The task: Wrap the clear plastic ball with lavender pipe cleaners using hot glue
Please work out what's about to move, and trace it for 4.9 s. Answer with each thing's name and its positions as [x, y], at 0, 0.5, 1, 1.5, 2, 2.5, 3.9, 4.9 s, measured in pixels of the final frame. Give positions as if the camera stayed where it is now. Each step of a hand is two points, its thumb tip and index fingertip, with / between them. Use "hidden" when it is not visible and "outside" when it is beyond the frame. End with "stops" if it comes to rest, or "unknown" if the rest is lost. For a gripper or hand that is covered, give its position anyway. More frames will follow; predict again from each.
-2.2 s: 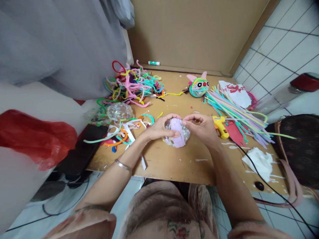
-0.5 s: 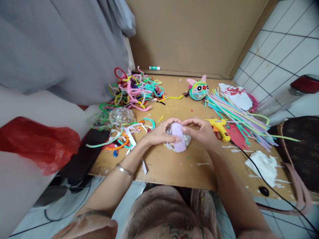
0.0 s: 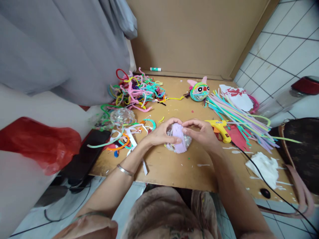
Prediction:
right hand: [181, 130]/[182, 127] [181, 129]/[182, 127] [181, 130]/[185, 123] [181, 130]/[185, 121] [181, 131]/[185, 121] stops

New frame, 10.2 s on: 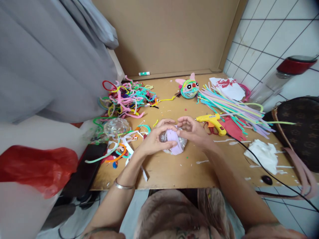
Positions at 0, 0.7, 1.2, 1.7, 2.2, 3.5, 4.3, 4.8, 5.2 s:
left hand: [178, 144]/[178, 133] [177, 144]/[178, 132] [179, 143]/[176, 129] [176, 140]/[177, 127] [181, 153]/[180, 128] [181, 149]/[179, 128] [181, 148]/[179, 128] [181, 148]/[178, 128] [181, 149]/[177, 126]
right hand: [176, 134]/[178, 122] [177, 133]/[178, 123] [176, 133]/[179, 122] [177, 131]/[181, 121] [176, 129]/[180, 121] [180, 120]/[180, 122] [180, 121]/[179, 124] [180, 123]/[178, 124] [178, 127]/[179, 125]

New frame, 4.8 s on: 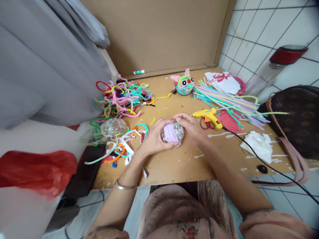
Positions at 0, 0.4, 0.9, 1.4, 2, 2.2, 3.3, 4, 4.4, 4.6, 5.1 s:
clear plastic ball with lavender pipe cleaner band: [172, 133] [173, 133] [175, 132] [178, 128] [177, 129] [176, 130] [177, 130] [178, 127] [176, 126] [177, 126] [178, 129]
left hand: [178, 144]/[175, 124] [178, 145]/[173, 122] [179, 143]/[176, 120] [182, 139]/[180, 116] [183, 141]/[179, 118] [182, 144]/[177, 119] [162, 121]/[169, 110] [181, 132]/[174, 114] [181, 137]/[169, 110] [181, 140]/[170, 110] [186, 141]/[181, 115]
right hand: [176, 119]/[174, 120] [174, 124]/[175, 121] [177, 119]/[177, 119] [181, 120]/[181, 113] [183, 111]/[183, 114] [180, 118]/[179, 118] [174, 121]/[173, 116] [180, 113]/[180, 116] [180, 114]/[178, 113] [181, 113]/[179, 112] [176, 117]/[178, 115]

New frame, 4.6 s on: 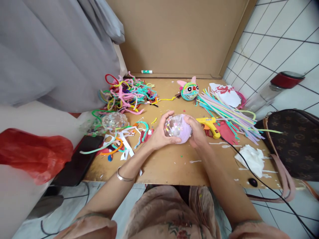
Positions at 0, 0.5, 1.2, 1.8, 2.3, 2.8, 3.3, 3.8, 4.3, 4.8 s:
clear plastic ball with lavender pipe cleaner band: [178, 129] [178, 132] [173, 132] [173, 134] [172, 135] [170, 135] stops
left hand: [181, 143]/[174, 113] [184, 145]/[183, 119] [174, 138]/[180, 121] [174, 140]/[179, 124] [170, 138]/[176, 125] stops
right hand: [184, 117]/[181, 116] [179, 121]/[180, 119] [181, 118]/[175, 122] [180, 126]/[178, 123] [179, 125]/[177, 125] [178, 125]/[175, 126] [178, 127]/[175, 129] [179, 126]/[175, 129] [179, 126]/[174, 128] [183, 128]/[174, 125]

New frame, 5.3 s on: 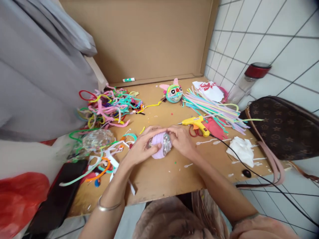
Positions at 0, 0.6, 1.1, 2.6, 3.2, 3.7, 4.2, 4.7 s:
clear plastic ball with lavender pipe cleaner band: [159, 144] [159, 145] [161, 142] [161, 140] [160, 140] [159, 140] [159, 139] [157, 135]
long lavender pipe cleaner: hidden hidden hidden hidden [215, 58] [181, 94] [206, 124] [192, 162]
left hand: [162, 145]/[167, 132] [164, 147]/[165, 133] [164, 145]/[164, 132] [164, 144]/[164, 130] [165, 142]/[163, 128] [166, 143]/[161, 128] [165, 147]/[162, 127] [160, 138]/[155, 124]
right hand: [171, 135]/[161, 134] [165, 131]/[159, 129] [169, 119]/[169, 129] [200, 95]/[202, 95] [212, 58]/[205, 59] [172, 105]/[173, 104] [169, 125]/[166, 127] [170, 131]/[162, 129]

